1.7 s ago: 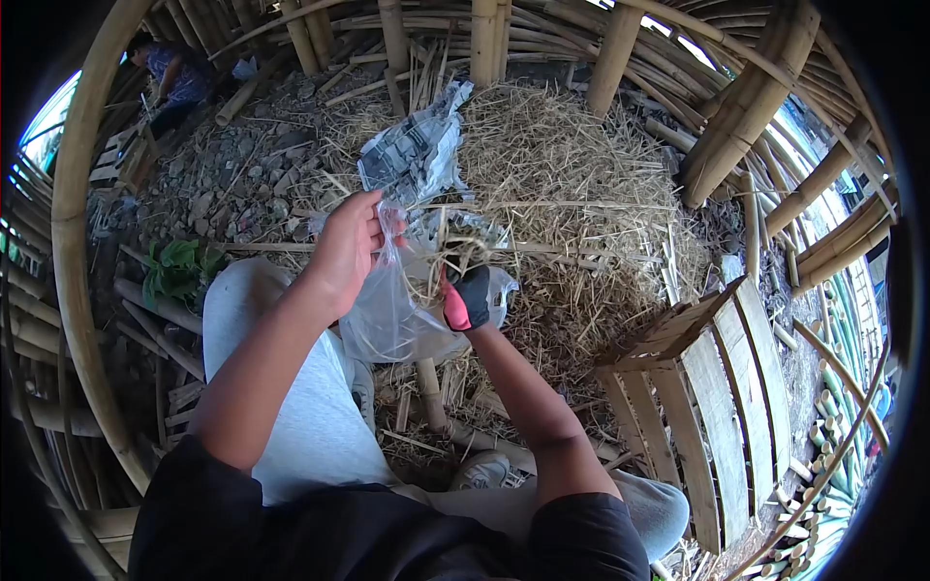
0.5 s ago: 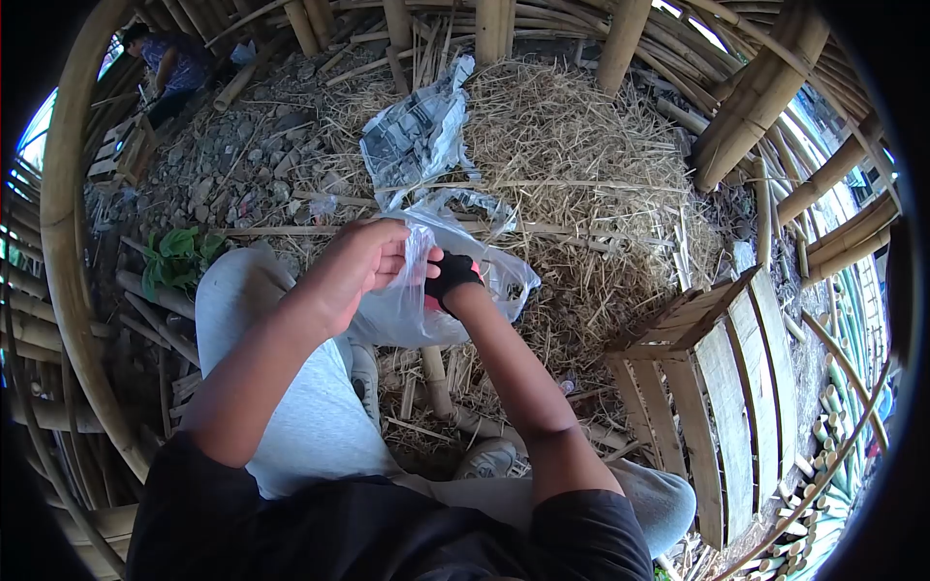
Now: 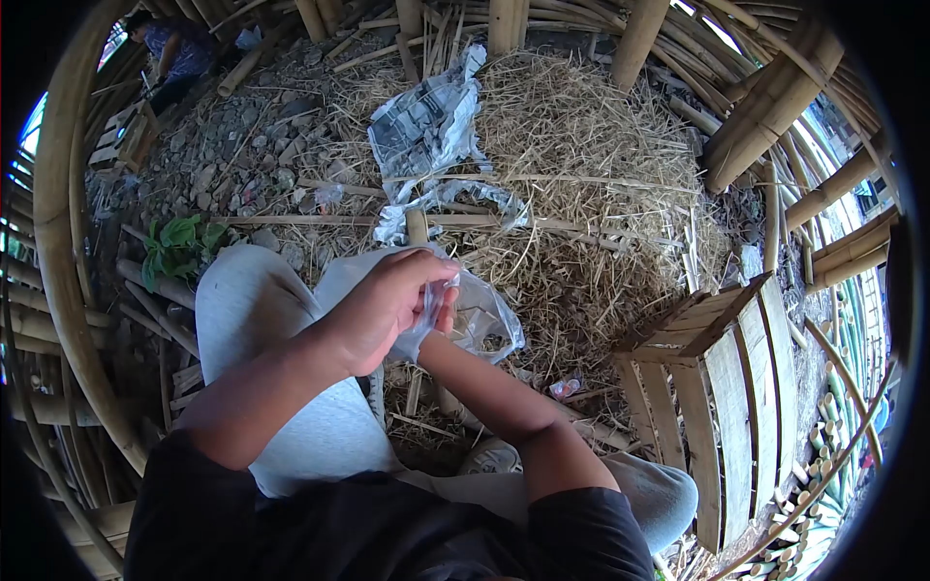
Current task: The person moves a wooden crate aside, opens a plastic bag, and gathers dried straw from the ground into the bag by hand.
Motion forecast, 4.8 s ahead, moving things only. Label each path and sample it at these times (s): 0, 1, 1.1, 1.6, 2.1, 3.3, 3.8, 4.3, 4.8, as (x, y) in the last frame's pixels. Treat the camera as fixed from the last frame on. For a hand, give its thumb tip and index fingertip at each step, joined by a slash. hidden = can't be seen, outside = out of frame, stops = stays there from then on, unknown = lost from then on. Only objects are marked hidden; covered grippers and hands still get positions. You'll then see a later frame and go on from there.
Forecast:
clear plastic bag: (443, 308) (435, 268) (439, 269) (451, 270) (456, 275) (427, 207) (477, 243) (480, 228) (456, 237)
small handful of dried straw: hidden (435, 268) (438, 269) (445, 272) (460, 275) (418, 219) (482, 245) (490, 208) hidden
left hand: (439, 264)/(453, 278) (391, 208)/(389, 208) (393, 208)/(391, 208) (401, 207)/(400, 206) (420, 217)/(421, 219) (341, 164)/(335, 166) (386, 189)/(395, 193) (421, 212)/(435, 217) (431, 226)/(441, 236)
right hand: (353, 331)/(361, 300) (515, 191)/(491, 180) (582, 167)/(546, 163) (561, 235)/(555, 240) (499, 248)/(497, 247) (526, 182)/(532, 182) (557, 141)/(557, 165) (579, 143)/(588, 155) (426, 238)/(454, 215)

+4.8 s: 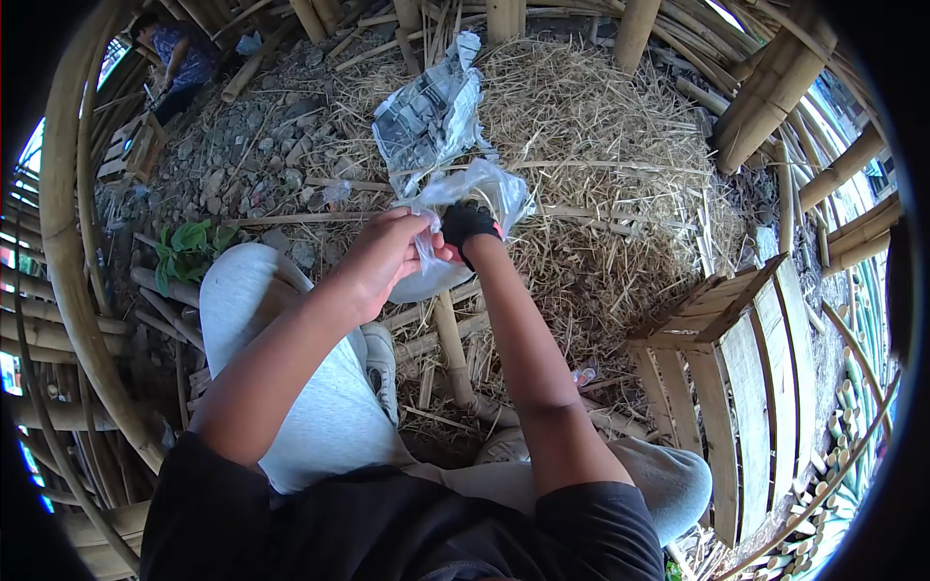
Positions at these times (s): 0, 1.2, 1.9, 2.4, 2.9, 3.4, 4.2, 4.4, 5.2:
clear plastic bag: (453, 225) (445, 193) (452, 155) (451, 158) (443, 161) (439, 261) (483, 221) stops
small handful of dried straw: hidden (442, 193) (445, 154) (448, 159) (439, 160) (434, 260) (484, 218) (488, 219) (485, 225)
large clump of dried straw: hidden hidden (575, 106) (582, 122) (628, 80) (671, 36) (645, 149) (654, 135) (700, 106)
left hand: (428, 215)/(438, 225) (382, 208)/(385, 208) (386, 195)/(400, 191) (371, 189)/(398, 177) (359, 203)/(396, 204) (357, 236)/(407, 236) (407, 195)/(442, 200) (416, 196)/(448, 202) (418, 193)/(448, 203)
right hand: (432, 229)/(459, 205) (583, 178)/(516, 156) (550, 119)/(601, 108) (571, 127)/(589, 120) (643, 75)/(644, 74) (682, 73)/(676, 77) (637, 171)/(638, 188) (647, 153)/(650, 167) (734, 94)/(723, 90)

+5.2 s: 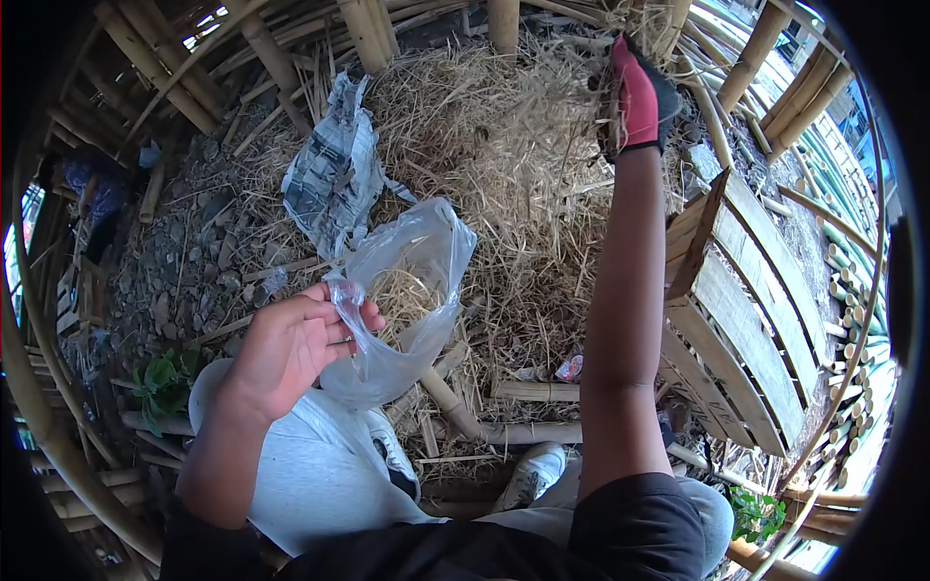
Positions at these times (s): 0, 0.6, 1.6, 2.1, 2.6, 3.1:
clear plastic bag: (400, 302) (387, 307) (370, 295) (376, 294) (377, 295) (369, 310)
small handful of dried straw: (403, 301) (390, 299) (371, 295) (373, 291) (376, 290) (369, 302)
large clump of dried straw: (589, 65) (586, 106) (467, 163) (585, 41) outside (547, 102)
left hand: (324, 298)/(359, 291) (317, 303)/(349, 289) (277, 303)/(314, 287) (284, 304)/(320, 289) (290, 297)/(323, 285) (292, 287)/(320, 273)
right hand: (620, 38)/(608, 38) (627, 82)/(621, 82) (498, 190)/(509, 172) (584, 64)/(604, 56) outside (552, 133)/(545, 119)

